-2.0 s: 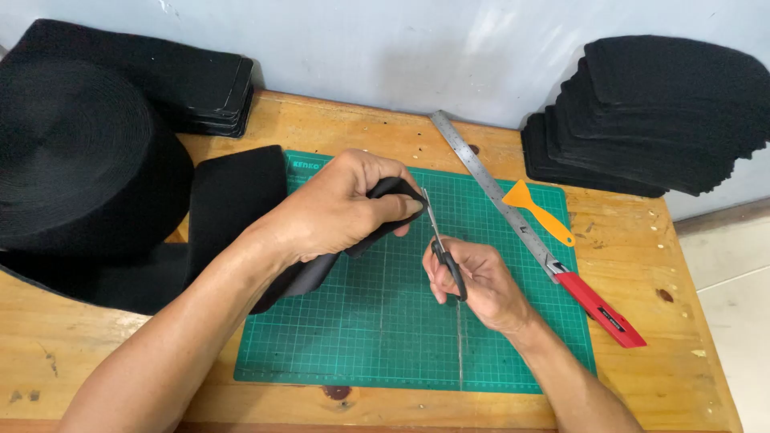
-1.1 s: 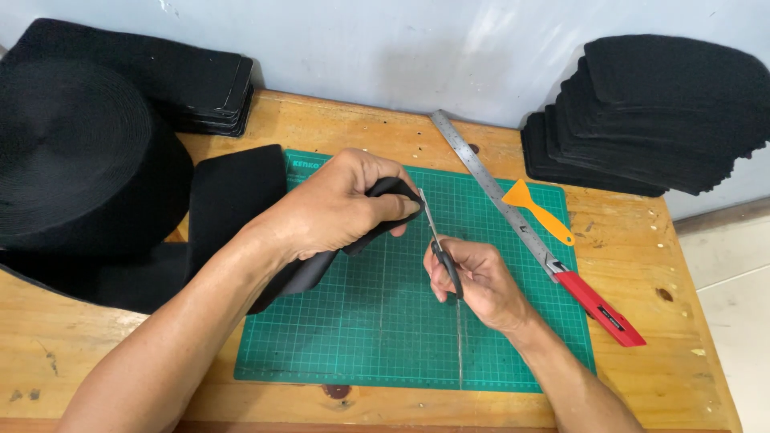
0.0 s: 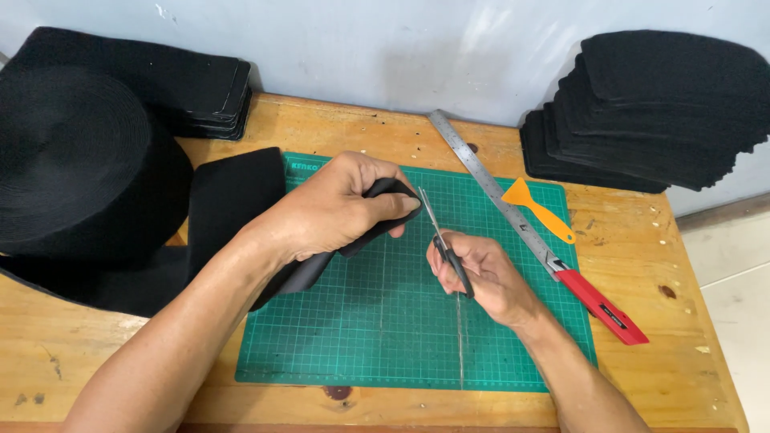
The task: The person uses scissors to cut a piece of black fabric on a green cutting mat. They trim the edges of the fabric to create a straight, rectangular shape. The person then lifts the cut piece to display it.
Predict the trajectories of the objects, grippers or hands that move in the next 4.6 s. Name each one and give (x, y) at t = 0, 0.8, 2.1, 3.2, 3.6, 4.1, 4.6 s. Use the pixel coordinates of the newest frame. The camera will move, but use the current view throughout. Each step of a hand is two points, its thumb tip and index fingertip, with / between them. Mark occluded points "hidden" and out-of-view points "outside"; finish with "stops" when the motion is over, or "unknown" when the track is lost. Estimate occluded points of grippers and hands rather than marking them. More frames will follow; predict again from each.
black-handled scissors: (443, 244) (470, 219) (454, 232) stops
rectangular piece of black fabric: (346, 248) (391, 250) (392, 254) (392, 255) (389, 257) (386, 257) (382, 256)
left hand: (410, 203)/(413, 217) (429, 198)/(435, 195) (434, 193)/(448, 198) (437, 196)/(449, 201) (435, 196)/(450, 199) (433, 196)/(446, 201) (428, 192)/(441, 197)
right hand: (437, 268)/(439, 283) (460, 235)/(449, 252) (444, 250)/(436, 273) (442, 252)/(443, 279) stops

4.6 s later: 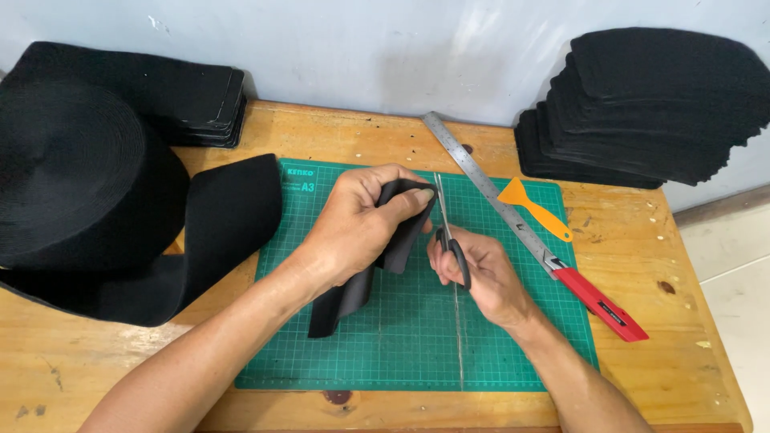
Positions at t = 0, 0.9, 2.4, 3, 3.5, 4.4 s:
rectangular piece of black fabric: (378, 257) (380, 259) (387, 254) (391, 260) stops

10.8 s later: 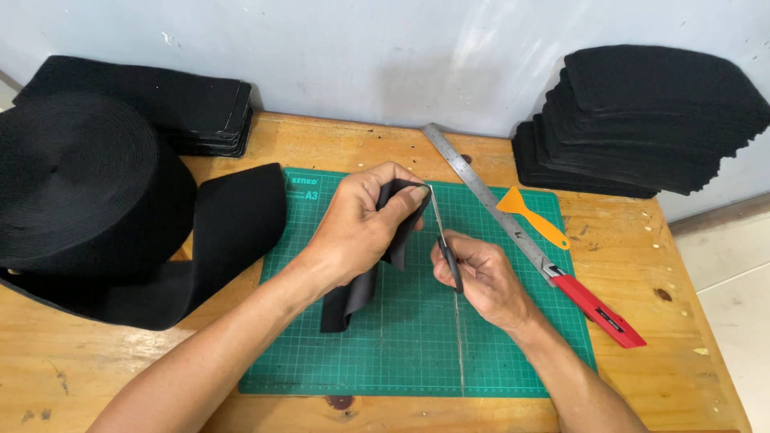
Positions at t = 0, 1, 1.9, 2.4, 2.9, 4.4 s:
black-handled scissors: (442, 241) (441, 239) (442, 241) (443, 238) (447, 224) (484, 207)
rectangular piece of black fabric: (380, 259) (380, 260) (378, 259) (386, 263) (378, 268) (360, 255)
left hand: (420, 196)/(432, 203) (421, 194)/(430, 203) (421, 197)/(432, 202) (421, 193)/(430, 201) (446, 216)/(405, 206) (415, 172)/(402, 197)
right hand: (429, 262)/(439, 284) (430, 259)/(443, 285) (432, 259)/(438, 286) (429, 257)/(440, 280) (440, 248)/(467, 231) (463, 229)/(468, 216)

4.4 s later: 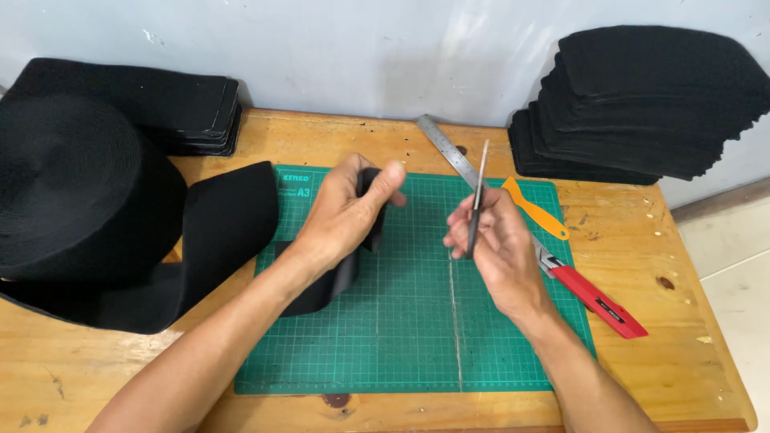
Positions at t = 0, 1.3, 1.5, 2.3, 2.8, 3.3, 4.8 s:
black-handled scissors: (478, 200) (450, 229) (439, 231) (434, 234) (435, 236) (433, 235) (543, 159)
rectangular piece of black fabric: (351, 253) (357, 252) (359, 254) (357, 253) (355, 253) (354, 253) (423, 221)
left hand: (404, 165)/(393, 191) (406, 192)/(415, 197) (407, 192)/(419, 198) (405, 193)/(417, 199) (406, 194)/(418, 200) (406, 195)/(416, 200) (385, 237)/(385, 217)
right hand: (456, 223)/(462, 209) (443, 244)/(441, 259) (431, 247)/(431, 262) (423, 256)/(434, 274) (424, 255)/(436, 278) (421, 253)/(438, 274) (518, 183)/(547, 173)

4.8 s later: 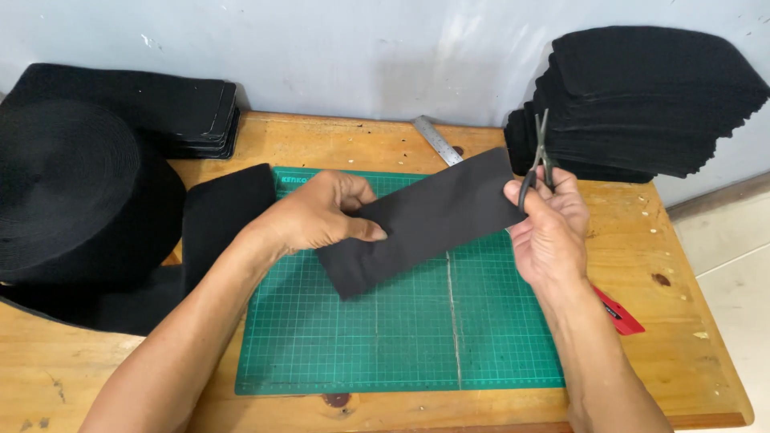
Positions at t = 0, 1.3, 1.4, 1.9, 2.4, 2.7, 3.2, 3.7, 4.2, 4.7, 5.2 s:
black-handled scissors: (539, 159) (439, 226) (434, 229) (462, 216) (490, 197) (482, 197) (460, 216) (442, 232) stops
rectangular piece of black fabric: (421, 221) (390, 230) (387, 232) (390, 252) (387, 276) (396, 278) (390, 260) (380, 255) (383, 262) stops
left hand: (383, 237)/(383, 217) (412, 198)/(401, 186) (408, 195)/(399, 183) (409, 200)/(398, 171) (436, 244)/(435, 228) (448, 234)/(440, 225) (416, 194)/(407, 197) (407, 180)/(395, 175) (411, 187)/(397, 183) stops
right hand: (515, 183)/(543, 172) (413, 255)/(441, 228) (409, 261)/(437, 235) (437, 239)/(454, 221) (458, 221)/(494, 203) (455, 222)/(474, 203) (441, 232)/(444, 239) (426, 251)/(435, 265) stops

